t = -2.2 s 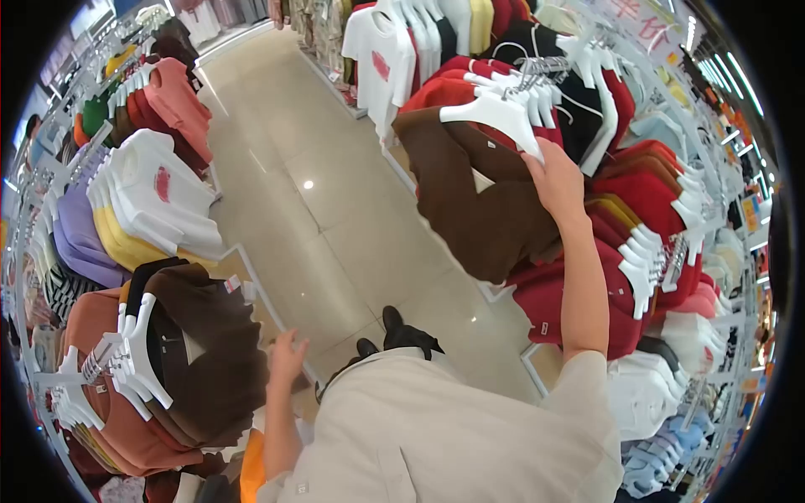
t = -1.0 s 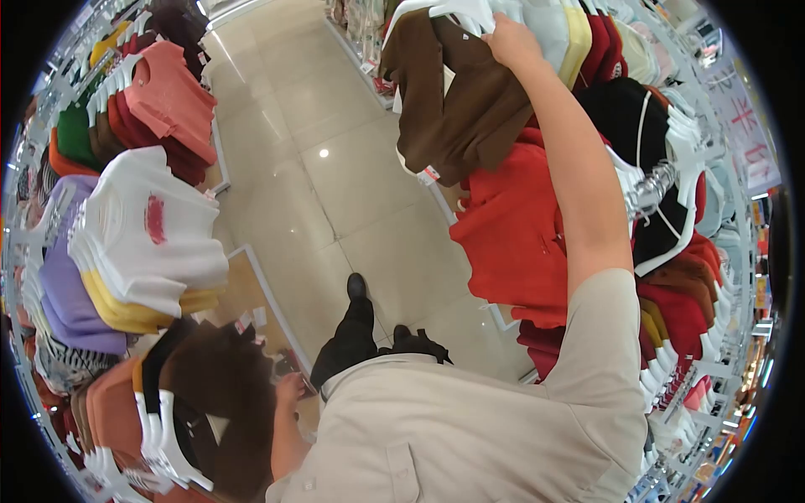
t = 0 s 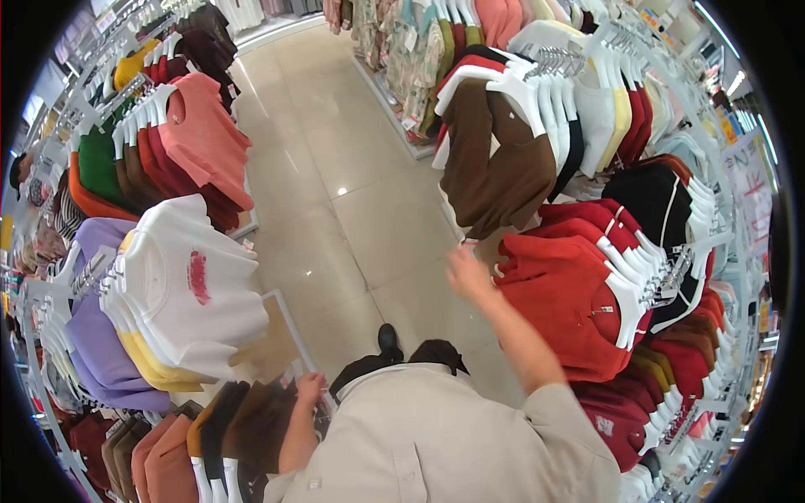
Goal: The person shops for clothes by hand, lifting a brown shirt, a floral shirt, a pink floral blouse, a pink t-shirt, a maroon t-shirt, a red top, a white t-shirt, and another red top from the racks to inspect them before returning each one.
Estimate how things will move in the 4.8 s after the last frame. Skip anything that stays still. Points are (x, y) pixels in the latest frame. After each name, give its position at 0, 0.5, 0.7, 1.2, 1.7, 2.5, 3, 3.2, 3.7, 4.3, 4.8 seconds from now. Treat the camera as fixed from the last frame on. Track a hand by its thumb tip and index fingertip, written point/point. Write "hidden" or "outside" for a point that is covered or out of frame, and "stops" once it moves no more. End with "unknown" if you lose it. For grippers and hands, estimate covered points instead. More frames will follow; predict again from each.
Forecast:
floral shirt with teal collar: (413, 69) (413, 69) (413, 69) (413, 69) (413, 69) (413, 69) (424, 47) (417, 35) (363, 63) (349, 72) (348, 63)
left hand: (321, 374)/(324, 375) (318, 356)/(319, 358) (312, 337)/(314, 340) (282, 265)/(287, 271) (271, 221)/(273, 226) (280, 138)/(280, 145) (282, 128)/(282, 135) (316, 45)/(317, 35) outside outside/(310, 6) outside
right hand: (450, 270)/(452, 259) (446, 340)/(448, 339) (426, 299)/(429, 303) (388, 169)/(391, 175) (423, 29)/(425, 32) (411, 1)/outside (420, 4)/(429, 3) outside outside (369, 1)/(378, 5) outside/(374, 1)

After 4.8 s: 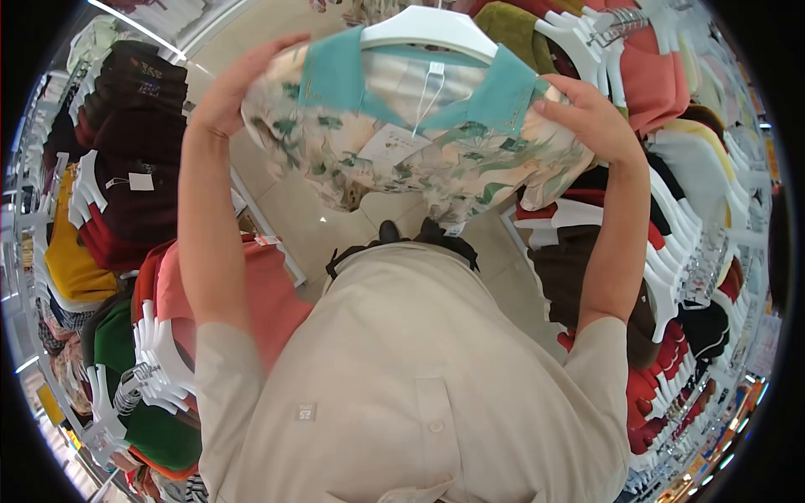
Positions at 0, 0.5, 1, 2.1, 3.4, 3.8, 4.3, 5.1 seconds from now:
floral shirt with teal collar: (415, 138) (429, 105) (429, 122) (394, 107) outside stops
left hand: (276, 50)/(308, 37) (347, 153)/(354, 127) (349, 234)/(361, 207) (330, 202)/(325, 191) (326, 131)/(318, 133) (323, 131)/(317, 135) (323, 143)/(320, 150) (289, 173)/(291, 180)
right hand: (538, 106)/(524, 95) (556, 74)/(545, 70) (555, 71)/(544, 67) (479, 72)/(482, 52) outside outside (370, 31)/(363, 26) (417, 117)/(421, 122)

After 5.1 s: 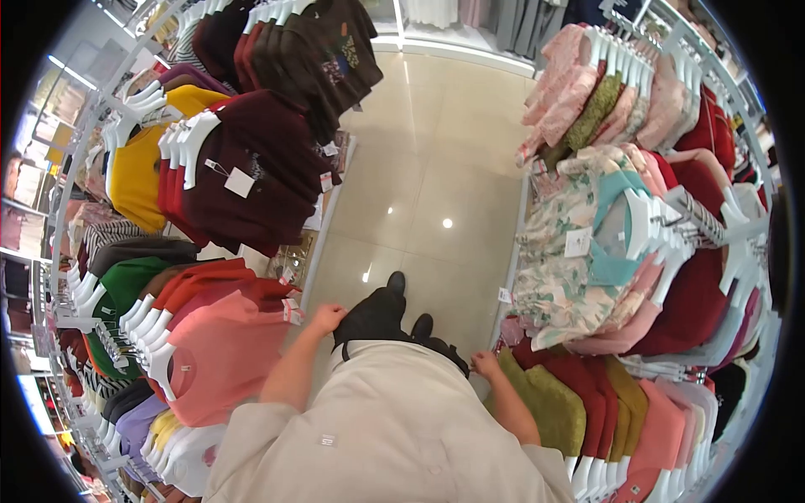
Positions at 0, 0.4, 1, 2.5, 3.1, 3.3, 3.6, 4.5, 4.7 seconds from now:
pink floral blouse: (556, 91) (556, 91) (556, 91) (550, 90) (434, 158) (420, 184) (418, 192) (383, 185) (358, 177)
left hand: (346, 311)/(344, 312) (348, 285)/(346, 291) (400, 162)/(398, 169) (529, 9)/(531, 6) (397, 81)/(407, 70) (374, 98)/(374, 94) (360, 105)/(361, 105) (334, 71)/(335, 63) (333, 63)/(349, 51)
right hand: (470, 357)/(469, 360) (472, 329)/(472, 335) (578, 76)/(590, 82) (584, 50)/(597, 47) (512, 121)/(515, 118) (501, 129)/(505, 127) (495, 129)/(503, 135) (362, 215)/(354, 179) (331, 218)/(326, 183)

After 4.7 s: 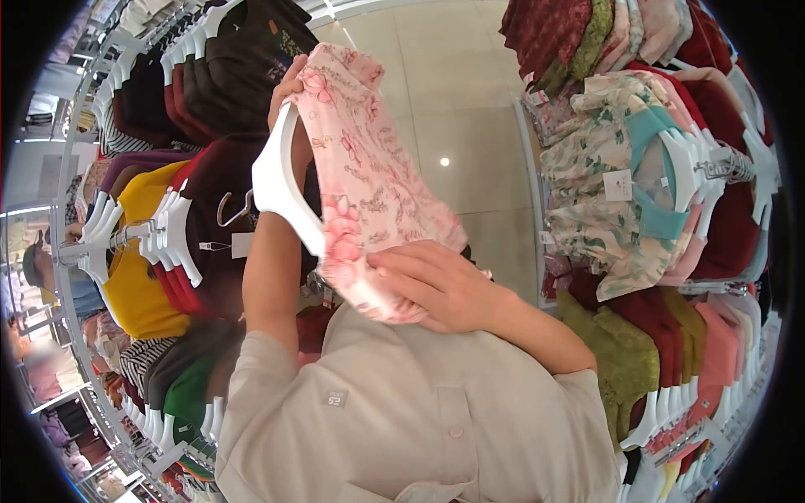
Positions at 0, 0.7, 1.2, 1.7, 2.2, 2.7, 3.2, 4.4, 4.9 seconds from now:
pink floral blouse: (371, 189) (364, 206) (468, 189) (480, 182) (492, 191) (511, 187) (510, 194) (601, 200) (600, 189)
left hand: (292, 83)/(303, 57) (313, 78)/(319, 65) (409, 131)/(401, 112) (409, 131)/(418, 95) (416, 121)/(419, 101) (431, 112)/(441, 97) (441, 134)/(446, 107) (384, 222)/(382, 224) (397, 228)/(396, 230)
right hand: (400, 300)/(382, 272) (426, 297)/(404, 276) (548, 229)/(566, 188) (601, 218)/(602, 194) (612, 224)/(612, 206) (639, 230)/(635, 211) (627, 264)/(633, 232) (666, 263)/(685, 250) (655, 252)/(677, 241)

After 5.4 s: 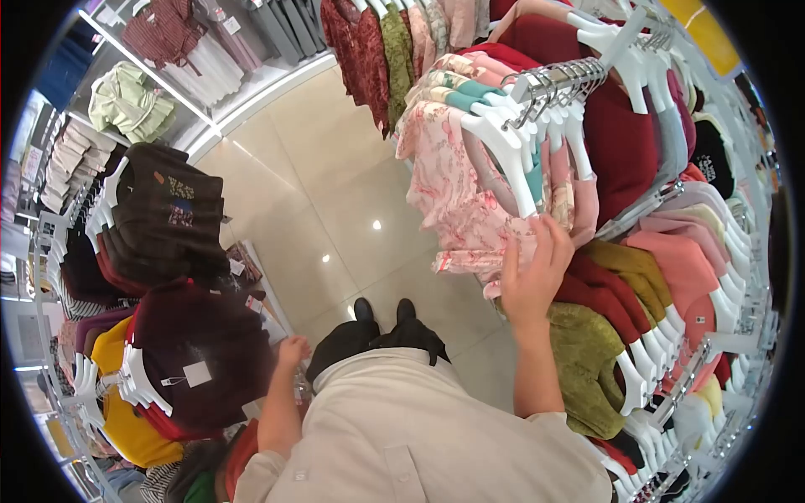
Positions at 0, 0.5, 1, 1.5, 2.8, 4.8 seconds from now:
coral pink t-shirt: hidden hidden (283, 471) (283, 471) outside outside
left hand: (304, 337)/(306, 339) (327, 346)/(327, 347) (358, 418)/(357, 417) (344, 442)/(346, 444) outside outside
right hand: (521, 239)/(538, 218) (427, 356)/(430, 349) (469, 429)/(470, 430) (471, 430)/(471, 429) outside outside/(600, 485)

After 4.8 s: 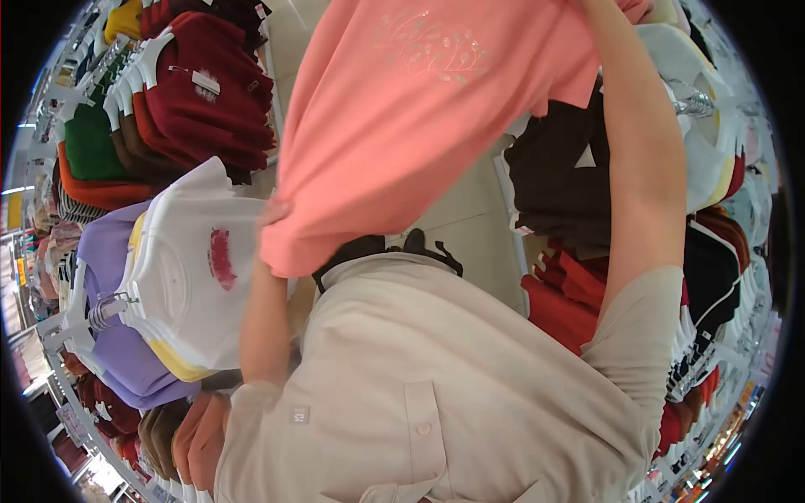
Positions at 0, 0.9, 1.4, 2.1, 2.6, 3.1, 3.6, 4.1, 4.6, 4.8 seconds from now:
coral pink t-shirt: (415, 107) (407, 96) (342, 144) (321, 156) (343, 205) (337, 167) (339, 157) (327, 145) (358, 153) (411, 142)
left hand: (280, 206)/(299, 182) (273, 174)/(276, 150) (388, 163)/(378, 115) (264, 217)/(290, 164) (286, 233)/(301, 181) (268, 197)/(269, 176) (204, 167)/(211, 159) (190, 185)/(214, 158) (274, 176)/(284, 159) (401, 164)/(404, 156)
right hand: outside outside/(539, 8) (408, 122)/(425, 105) (407, 155)/(380, 168) (372, 143)/(354, 153) (408, 144)/(388, 134) (488, 122)/(466, 128) (507, 130)/(505, 116) (473, 145)/(487, 119) (431, 234)/(441, 175)

